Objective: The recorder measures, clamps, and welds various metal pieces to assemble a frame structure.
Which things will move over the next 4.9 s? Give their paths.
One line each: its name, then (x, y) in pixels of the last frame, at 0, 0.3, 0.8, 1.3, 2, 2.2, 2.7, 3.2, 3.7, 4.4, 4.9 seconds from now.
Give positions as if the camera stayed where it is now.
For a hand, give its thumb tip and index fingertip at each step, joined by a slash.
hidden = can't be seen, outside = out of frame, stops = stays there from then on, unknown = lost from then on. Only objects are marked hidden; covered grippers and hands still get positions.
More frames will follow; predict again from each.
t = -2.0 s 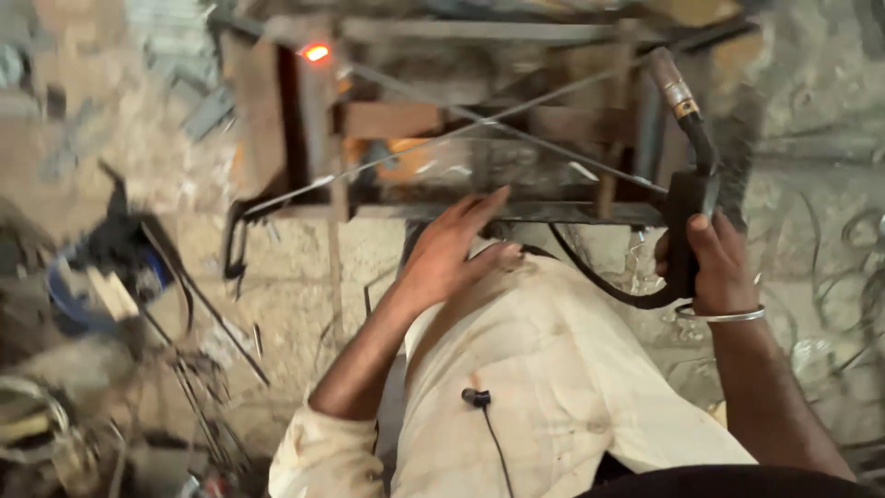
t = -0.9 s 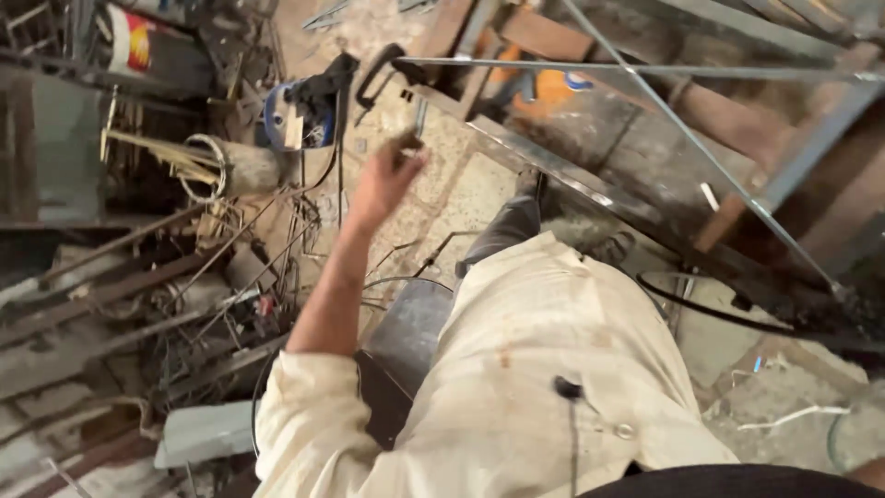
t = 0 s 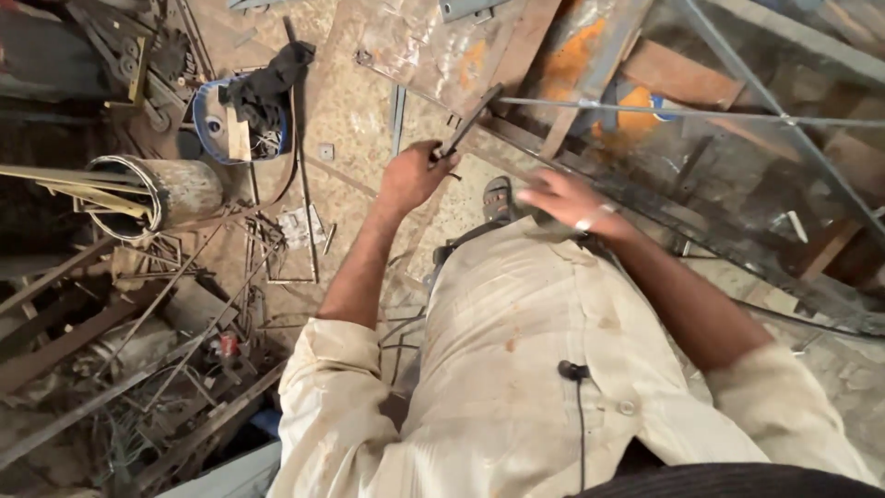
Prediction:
dark metal C-clamp: (467, 125) (444, 122) (443, 119) (455, 92) (457, 88) (458, 80) (443, 71) (457, 75) (466, 71) (498, 55) (499, 38)
left hand: (455, 158)/(437, 145) (443, 154)/(427, 128) (419, 184)/(409, 141) (440, 126)/(436, 143) (431, 122)/(431, 115) (447, 105)/(435, 117) (422, 86)/(422, 96) (432, 90)/(440, 116) (451, 85)/(434, 94) (492, 58)/(470, 69) (488, 48)/(466, 39)
right hand: (522, 197)/(529, 179) (429, 186)/(423, 182) (439, 200)/(435, 193) (486, 184)/(479, 163) (531, 173)/(525, 164) (534, 180)/(528, 171) (583, 210)/(578, 201) (578, 200)/(574, 194) (566, 198)/(560, 189) (563, 197)/(557, 188) (578, 197)/(574, 188)

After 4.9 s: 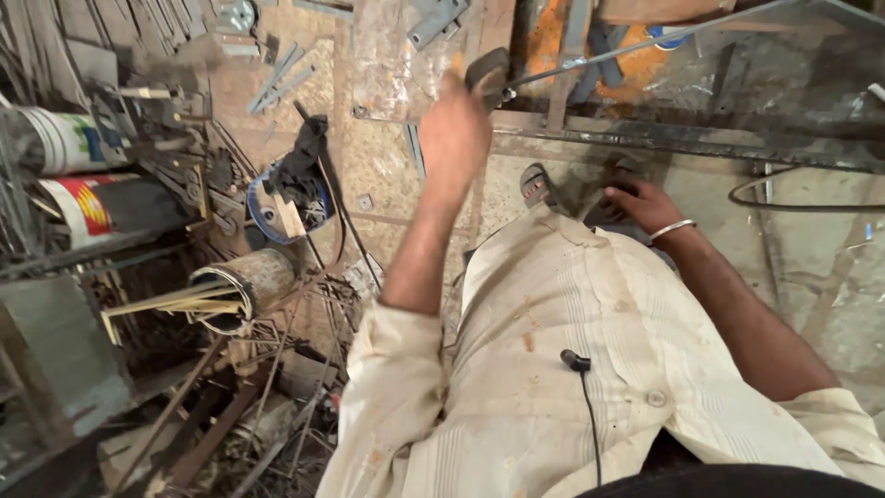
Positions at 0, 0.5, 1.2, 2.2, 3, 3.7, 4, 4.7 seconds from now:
dark metal C-clamp: (487, 75) (476, 93) (397, 65) (420, 119) (420, 119) (420, 119) (420, 119) hidden
blue and white tape measure: (666, 36) (666, 36) (666, 36) (654, 81) (521, 229) (362, 253) (346, 279) (349, 232)
left hand: (478, 87)/(456, 86) (477, 146)/(465, 140) (376, 84)/(379, 84) (431, 209)/(427, 198) (491, 251)/(480, 227) (443, 303)/(435, 262) (409, 312)/(412, 319) (424, 279)/(426, 293)
right hand: (610, 192)/(605, 183) (611, 196)/(608, 190) (634, 207)/(633, 205) (632, 98)/(662, 81) (561, 244)/(559, 204) (487, 196)/(488, 186) outside (505, 113)/(503, 115)

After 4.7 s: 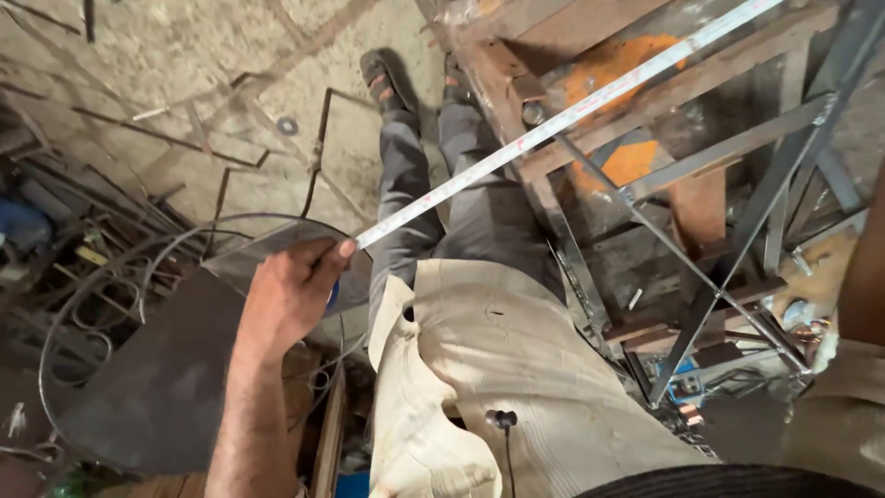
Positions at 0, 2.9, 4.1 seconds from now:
blue and white tape measure: (328, 285) (373, 382) (718, 238)
left hand: (350, 246)/(341, 262) (409, 312)/(395, 308) (588, 316)/(561, 257)
right hand: (632, 10)/(628, 13) (788, 135)/(792, 118) (700, 230)/(719, 230)

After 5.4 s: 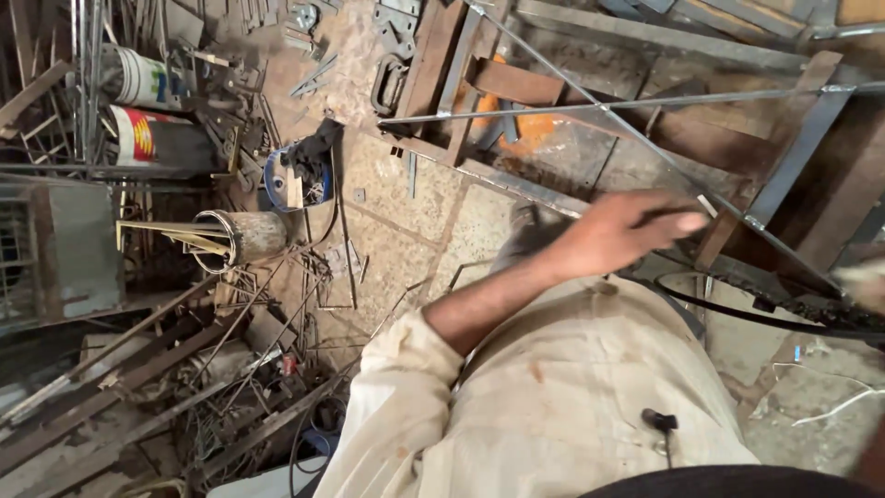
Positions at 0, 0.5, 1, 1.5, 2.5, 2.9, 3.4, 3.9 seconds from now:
blue and white tape measure: hidden (720, 258) (693, 272) (684, 267) (798, 343) (760, 316) (750, 310) (755, 314)
left hand: (691, 225)/(694, 210) (464, 105)/(470, 107) outside outside outside outside outside outside

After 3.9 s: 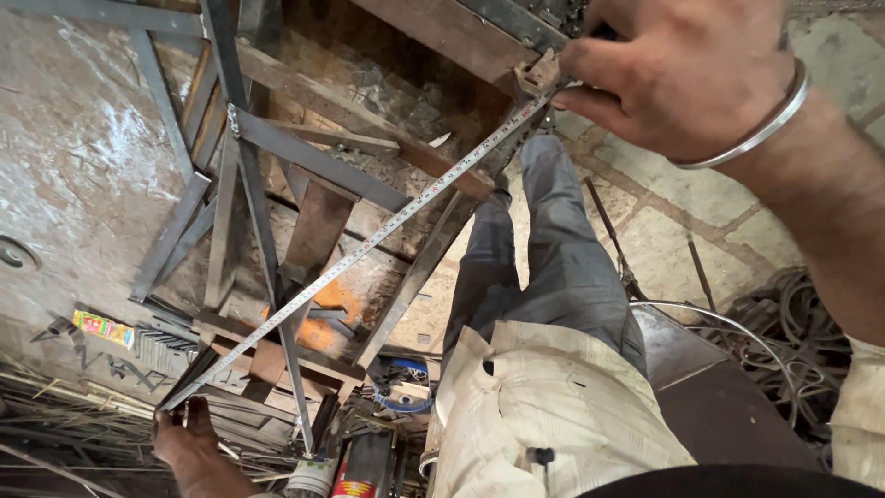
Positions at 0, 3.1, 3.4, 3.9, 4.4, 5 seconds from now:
blue and white tape measure: (595, 55) hidden outside outside outside outside
left hand: (154, 415)/(163, 405) (346, 391)/(344, 383) (351, 444)/(351, 437) (375, 467)/(375, 454) (370, 458)/(373, 446) (355, 434)/(359, 419)

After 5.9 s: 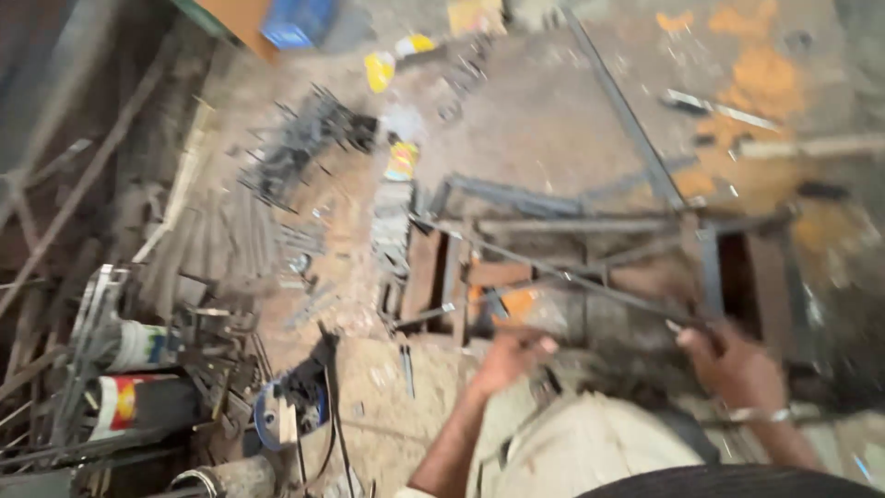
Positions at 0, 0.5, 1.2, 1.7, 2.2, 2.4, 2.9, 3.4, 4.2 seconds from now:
blue and white tape measure: (705, 339) (765, 360) (865, 396) stops
X-braced steel rod frame: (560, 274) (560, 274) (560, 274) (560, 274) (560, 274) (560, 274) (560, 274) (526, 334) (544, 315)
left hand: (550, 351)/(548, 345) (533, 336)/(526, 335) (538, 354)/(531, 346) (538, 368)/(532, 357) (532, 376)/(531, 366) (521, 357)/(528, 360) (493, 324)/(515, 334) (505, 344)/(517, 342) (502, 332)/(517, 331)
right hand: (693, 338)/(717, 332) (816, 293)/(843, 291) (848, 330)/(876, 322) outside (625, 382)/(648, 349) (597, 388)/(621, 355) (604, 422)/(640, 397) (668, 400)/(694, 367) (822, 427)/(864, 407)

